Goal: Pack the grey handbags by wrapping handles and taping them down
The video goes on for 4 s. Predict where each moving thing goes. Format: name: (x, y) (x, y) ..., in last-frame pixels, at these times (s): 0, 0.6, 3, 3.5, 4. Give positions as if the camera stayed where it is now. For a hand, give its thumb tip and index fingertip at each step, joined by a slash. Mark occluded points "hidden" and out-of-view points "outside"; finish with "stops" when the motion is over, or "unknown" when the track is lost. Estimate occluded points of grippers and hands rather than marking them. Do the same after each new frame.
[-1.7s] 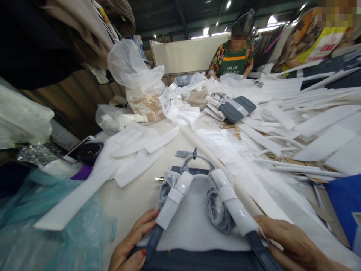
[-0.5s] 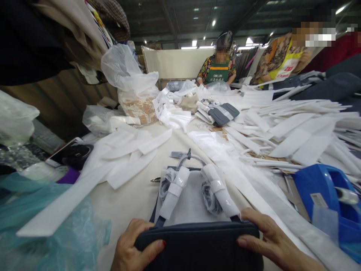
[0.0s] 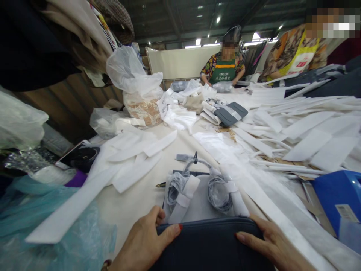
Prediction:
grey handbag with wrapped handles: (203, 230) (203, 231) (205, 198) (202, 198) (200, 198)
left hand: (178, 221)/(168, 220) (175, 192)/(175, 191) (203, 172)/(204, 175) unknown

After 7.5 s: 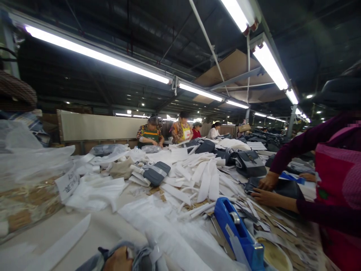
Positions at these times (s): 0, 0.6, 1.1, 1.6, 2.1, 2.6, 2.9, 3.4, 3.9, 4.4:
translucent white wrapping strip: hidden hidden (120, 257) (106, 266) outside outside outside outside outside outside

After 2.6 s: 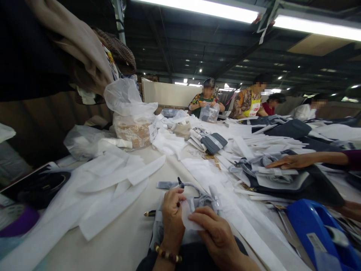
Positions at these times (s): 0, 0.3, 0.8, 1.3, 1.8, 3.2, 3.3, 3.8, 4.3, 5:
grey handbag with wrapped handles: (192, 245) (198, 246) (197, 260) outside outside outside outside outside outside outside
translucent white wrapping strip: (189, 215) (194, 227) (195, 243) (199, 251) (200, 253) (199, 249) (199, 251) (198, 247) (200, 240) (202, 255)
left hand: (181, 202)/(186, 203) (183, 214)/(195, 215) (176, 252)/(191, 230) (189, 267)/(204, 255) outside/(205, 259) outside/(203, 267) outside/(203, 267) outside outside outside
right hand: (201, 225)/(188, 221) (204, 249)/(192, 249) outside/(195, 268) outside outside unknown

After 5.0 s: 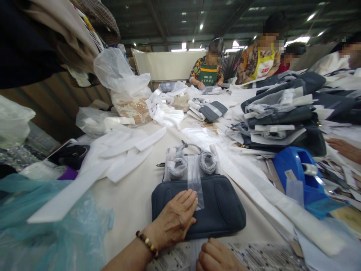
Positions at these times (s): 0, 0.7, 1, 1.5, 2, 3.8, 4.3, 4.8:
grey handbag with wrapped handles: (197, 199) (198, 198) (195, 195) (196, 195) (197, 195) hidden hidden (187, 194)
small piece of clear tape: hidden hidden hidden hidden hidden (351, 227) (357, 226) (281, 214)
left hand: (196, 219)/(199, 202) (195, 214)/(201, 198) (185, 214)/(198, 200) (188, 212)/(196, 209) (191, 215)/(198, 211) unknown

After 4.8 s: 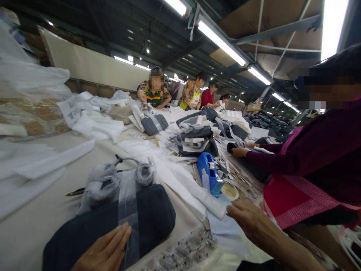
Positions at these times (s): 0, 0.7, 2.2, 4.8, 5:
grey handbag with wrapped handles: (116, 218) (122, 220) (126, 220) (117, 222) (127, 220)
small piece of clear tape: (196, 201) (126, 221) (124, 221) hidden hidden
left hand: (119, 251)/(131, 234) (120, 257)/(132, 232) (118, 258)/(131, 234) (117, 253)/(134, 236) (109, 263)/(131, 236)
right hand: (233, 211)/(232, 221) (140, 232)/(144, 232) (143, 228)/(125, 228) (226, 209)/(219, 219) (199, 227)/(194, 248)

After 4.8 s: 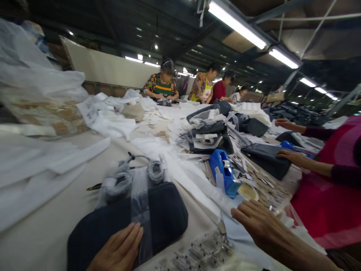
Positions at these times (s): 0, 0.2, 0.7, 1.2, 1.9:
grey handbag with wrapped handles: (131, 218) (140, 218) (137, 219) (138, 219) (141, 215)
translucent white wrapping strip: (140, 207) (143, 207) (137, 202) (141, 223) (139, 204)
left hand: (131, 250)/(147, 234) (124, 259)/(144, 234) (136, 260)/(142, 234) (131, 253)/(142, 234) (129, 258)/(132, 260)
right hand: (247, 216)/(238, 227) (215, 235)/(210, 259) (142, 215)/(141, 220) (139, 211)/(135, 204) (151, 252)/(132, 247)

